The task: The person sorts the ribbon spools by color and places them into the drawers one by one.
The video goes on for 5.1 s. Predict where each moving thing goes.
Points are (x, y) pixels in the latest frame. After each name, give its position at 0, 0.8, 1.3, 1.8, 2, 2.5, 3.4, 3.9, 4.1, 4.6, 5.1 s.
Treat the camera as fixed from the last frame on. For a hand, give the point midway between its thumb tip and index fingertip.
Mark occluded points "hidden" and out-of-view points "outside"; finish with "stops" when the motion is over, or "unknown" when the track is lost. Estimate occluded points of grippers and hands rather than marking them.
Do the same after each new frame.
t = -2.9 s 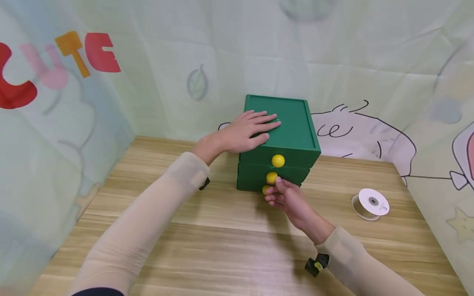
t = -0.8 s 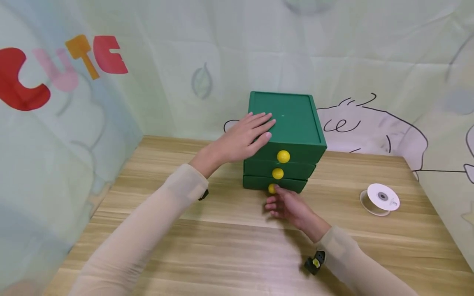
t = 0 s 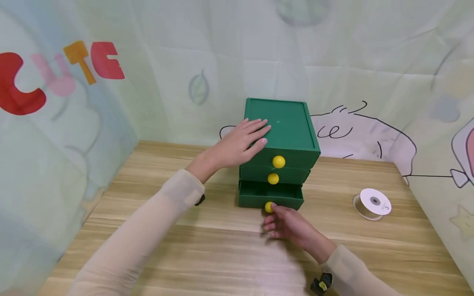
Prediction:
green bottom drawer with yellow knob: (270, 196) (272, 203) (271, 207) stops
right hand: (258, 208) (260, 223) (260, 229) (260, 231) (261, 233) (290, 237) (338, 202) (353, 197) (353, 197) (354, 198) (348, 198)

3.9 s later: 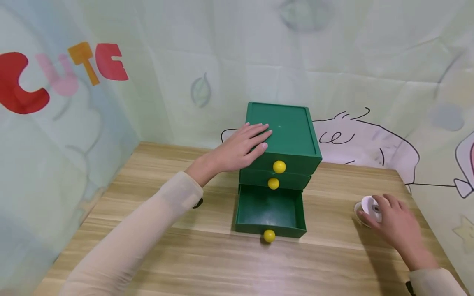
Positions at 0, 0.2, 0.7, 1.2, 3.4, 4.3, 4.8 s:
white spool of olive-gold ribbon: (372, 211) (371, 211) (372, 213) (366, 210) (274, 208) (271, 213) (272, 213)
right hand: (354, 204) (355, 204) (356, 205) (349, 205) (258, 208) stops

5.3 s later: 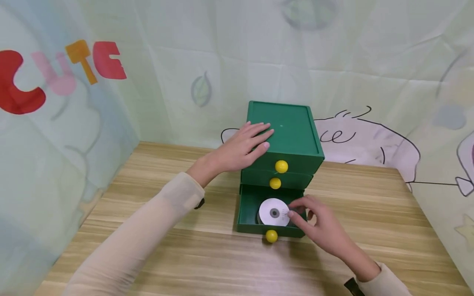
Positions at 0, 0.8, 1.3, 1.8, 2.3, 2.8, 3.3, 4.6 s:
green bottom drawer with yellow knob: (272, 213) (272, 213) (272, 213) (272, 212) (272, 211) (272, 205) (273, 200) hidden
white spool of olive-gold ribbon: (274, 213) (274, 213) (274, 213) (274, 213) (273, 209) (274, 199) (274, 193) hidden
right hand: (278, 211) (281, 239) (267, 240) (261, 239) (259, 233) (260, 220) (261, 211) unknown

